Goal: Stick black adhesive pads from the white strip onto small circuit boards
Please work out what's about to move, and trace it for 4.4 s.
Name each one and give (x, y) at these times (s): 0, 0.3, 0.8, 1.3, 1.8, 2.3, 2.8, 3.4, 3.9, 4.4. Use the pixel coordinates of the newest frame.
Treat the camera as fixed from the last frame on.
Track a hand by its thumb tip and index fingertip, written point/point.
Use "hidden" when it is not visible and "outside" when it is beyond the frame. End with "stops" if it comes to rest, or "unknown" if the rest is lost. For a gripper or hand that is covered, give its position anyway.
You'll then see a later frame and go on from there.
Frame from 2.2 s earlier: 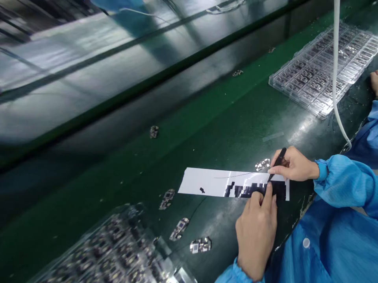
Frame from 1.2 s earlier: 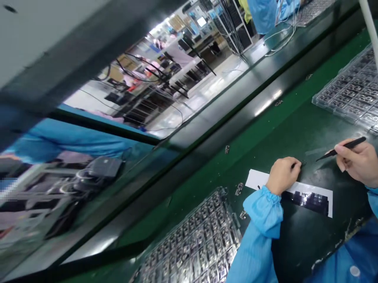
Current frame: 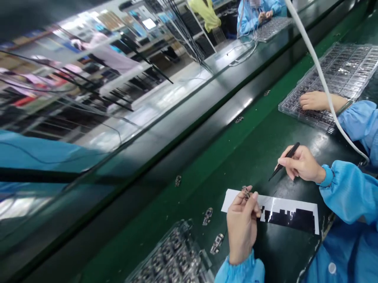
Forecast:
black tweezers: (285, 160) (287, 162) (285, 165) (283, 170) (282, 175) (281, 178) (281, 180) (287, 163) (285, 172) (283, 183)
small circuit board: (246, 193) (240, 189) (266, 194) (266, 196) (271, 194) (270, 194) (269, 194) (240, 185) (182, 178) (182, 178)
left hand: (256, 194)/(250, 189) (251, 191)/(254, 195) (272, 196)/(272, 193) (273, 199)/(274, 196) (276, 201)/(274, 192) (277, 202)/(275, 193) (276, 199)/(274, 196) (247, 189)/(245, 188) (167, 184)/(152, 189) (287, 233)/(286, 219)
right hand: (276, 162)/(281, 163) (278, 162)/(283, 164) (275, 170)/(282, 169) (273, 175)/(281, 171) (272, 183)/(279, 179) (270, 188)/(276, 184) (272, 189)/(277, 188) (276, 170)/(279, 171) (276, 175)/(275, 175) (274, 194)/(281, 190)

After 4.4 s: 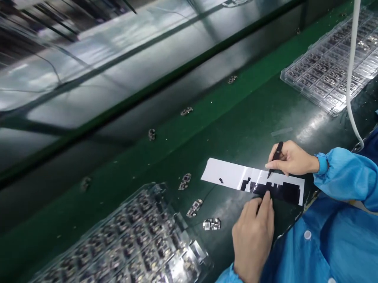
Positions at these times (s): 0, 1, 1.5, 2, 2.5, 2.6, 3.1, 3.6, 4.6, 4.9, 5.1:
black tweezers: (275, 158) (275, 152) (268, 131) (275, 126) (269, 151) (268, 153) (267, 155) (267, 156) (268, 140) (269, 139) (271, 141)
small circuit board: (187, 111) (187, 111) (164, 117) (201, 128) (260, 171) (259, 173) (259, 173) (259, 172) (110, 132) (125, 155) (125, 155)
left hand: (270, 206)/(270, 193) (261, 204)/(264, 189) (166, 126)/(164, 125) (201, 149)/(202, 148) (264, 178)/(260, 174) (263, 180)/(260, 174) (265, 182)/(262, 173) (264, 179)/(262, 176) (132, 137)/(134, 134) unknown
right hand: (264, 168)/(271, 165) (261, 158)/(270, 155) (256, 135)/(264, 137) (262, 130)/(269, 133) (256, 160)/(265, 156) (255, 162)/(265, 157) (254, 168)/(263, 161) (254, 168)/(263, 165) (258, 146)/(264, 146) (259, 143)/(265, 142) (260, 148)/(266, 144)

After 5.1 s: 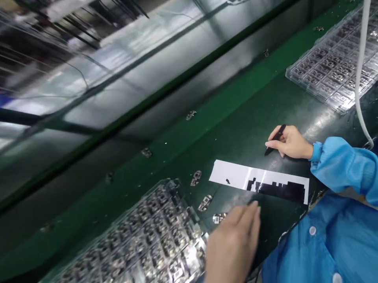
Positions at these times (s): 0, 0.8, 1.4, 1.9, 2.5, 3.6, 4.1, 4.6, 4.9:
black tweezers: (275, 139) (281, 164) (281, 164) (282, 164) (279, 164) (272, 126) (284, 116) (295, 115) (289, 134)
small circuit board: (191, 115) (191, 115) (191, 115) (191, 115) (191, 115) hidden hidden (257, 154) (267, 154)
left hand: (257, 212)/(255, 201) (274, 199)/(273, 186) stops
right hand: (264, 146)/(270, 143) (271, 175)/(277, 171) (270, 174)/(276, 170) (270, 176)/(278, 171) (269, 174)/(276, 171) (259, 130)/(267, 132) (269, 120)/(274, 124) (277, 119)/(283, 124) (277, 137)/(283, 137)

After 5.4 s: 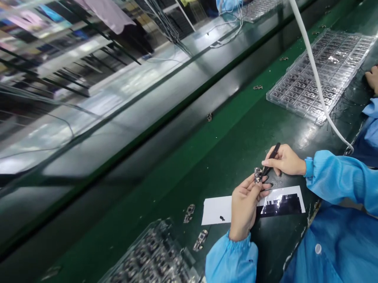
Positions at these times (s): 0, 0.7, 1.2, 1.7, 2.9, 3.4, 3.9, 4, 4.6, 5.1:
black tweezers: (271, 159) (271, 159) (271, 162) (274, 152) (270, 151) (272, 180) stops
small circuit board: (258, 175) (260, 173) (258, 175) (256, 174) (42, 263) stops
right hand: (260, 166)/(267, 162) (258, 168)/(267, 165) (260, 170)/(266, 167) (262, 157)/(267, 156) (258, 161)/(261, 158) (263, 191)/(270, 185) (262, 193)/(269, 189) (262, 194)/(269, 189) (262, 195)/(269, 190) (261, 198)/(269, 190)

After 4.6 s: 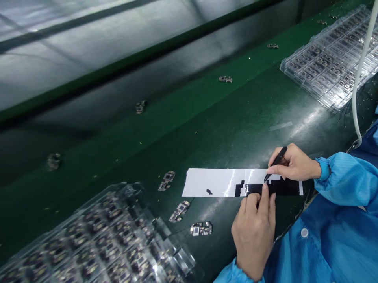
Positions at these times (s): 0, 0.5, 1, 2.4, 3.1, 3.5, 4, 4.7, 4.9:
black tweezers: (276, 163) (277, 162) (275, 162) (274, 125) (267, 134) (260, 143) (260, 143) (262, 147) (268, 132)
white strip with black pads: (243, 182) (243, 182) (242, 182) (251, 186) stops
small circuit board: (141, 106) (141, 106) (141, 106) hidden (247, 157) (242, 158) (243, 158) (243, 160) (235, 160)
right hand: (265, 173)/(271, 169) (264, 176)/(272, 169) (263, 176)/(271, 169) (262, 127)/(263, 138) (252, 136)/(260, 140) (246, 148)/(255, 148) (245, 150)/(255, 148) (247, 156)/(254, 154) (252, 136)/(258, 138)

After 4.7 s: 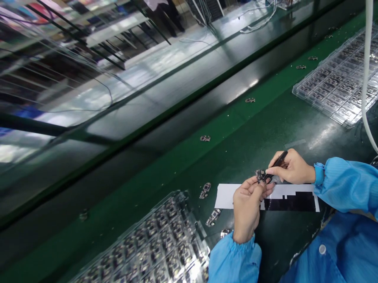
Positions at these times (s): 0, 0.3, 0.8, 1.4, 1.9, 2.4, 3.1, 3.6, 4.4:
black tweezers: (276, 164) (282, 150) (275, 150) (273, 148) (292, 163) (292, 176) (292, 177) stops
small circuit board: (261, 176) (254, 177) (157, 164) stops
small circuit board: (205, 138) (205, 138) (205, 138) (193, 121) (294, 235) (294, 219) (294, 217) (294, 223) (292, 218)
left hand: (267, 179)/(261, 177) (257, 178)/(252, 176) (171, 163)/(167, 158) (180, 139)/(181, 138) (286, 238)/(290, 231) (289, 222)/(290, 223) stops
right hand: (264, 172)/(270, 170) (268, 155)/(274, 155) (265, 154)/(271, 156) (262, 152)/(266, 153) (280, 168)/(285, 164) (282, 185)/(289, 181) (282, 187)/(288, 183) stops

